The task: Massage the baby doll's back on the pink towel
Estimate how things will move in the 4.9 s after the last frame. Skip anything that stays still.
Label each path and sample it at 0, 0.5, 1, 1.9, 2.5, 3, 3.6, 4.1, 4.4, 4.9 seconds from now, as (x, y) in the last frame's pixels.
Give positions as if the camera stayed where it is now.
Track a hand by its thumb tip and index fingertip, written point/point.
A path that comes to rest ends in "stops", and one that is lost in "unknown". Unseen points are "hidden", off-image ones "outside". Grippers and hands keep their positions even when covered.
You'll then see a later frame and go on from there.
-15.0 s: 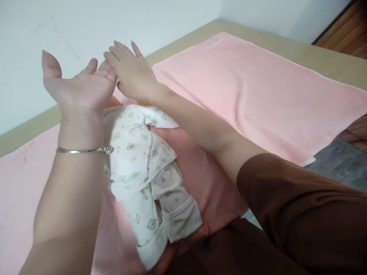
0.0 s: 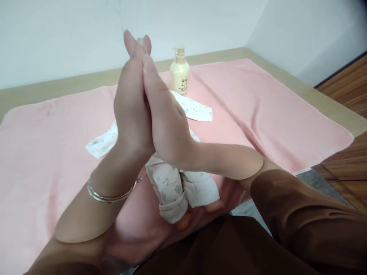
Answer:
baby doll in white pajamas: (169, 174) (169, 174) (169, 174) (167, 150) stops
left hand: (133, 62)/(147, 46) (68, 41)/(117, 46) unknown

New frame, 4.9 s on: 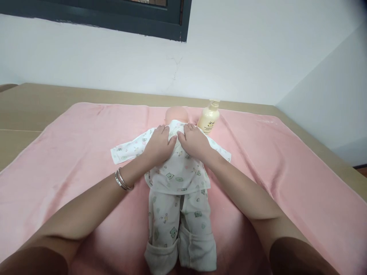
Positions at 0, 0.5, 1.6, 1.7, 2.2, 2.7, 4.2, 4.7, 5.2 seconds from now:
left hand: (175, 136)/(170, 129) (174, 134)/(170, 129) (168, 132)/(170, 126) (167, 132)/(170, 127) (167, 130)/(169, 126) (180, 84)/(187, 87) (193, 105)/(221, 106) unknown
right hand: (179, 132)/(184, 126) (179, 131)/(180, 129) (179, 131)/(179, 118) (177, 136)/(175, 125) (175, 137)/(173, 124) (208, 107)/(213, 83) (186, 113)/(183, 92) (162, 141)/(162, 114) (161, 148)/(162, 115)

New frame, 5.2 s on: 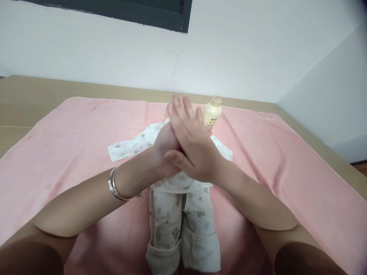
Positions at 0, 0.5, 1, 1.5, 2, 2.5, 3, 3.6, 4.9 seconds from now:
right hand: (164, 144)/(163, 107) (172, 139)/(163, 124) (178, 133)/(176, 127) (181, 130)/(183, 124) (181, 131)/(184, 132) (183, 131)/(185, 136) (183, 129)/(180, 125) (180, 128)/(180, 130) (180, 130)/(184, 132)

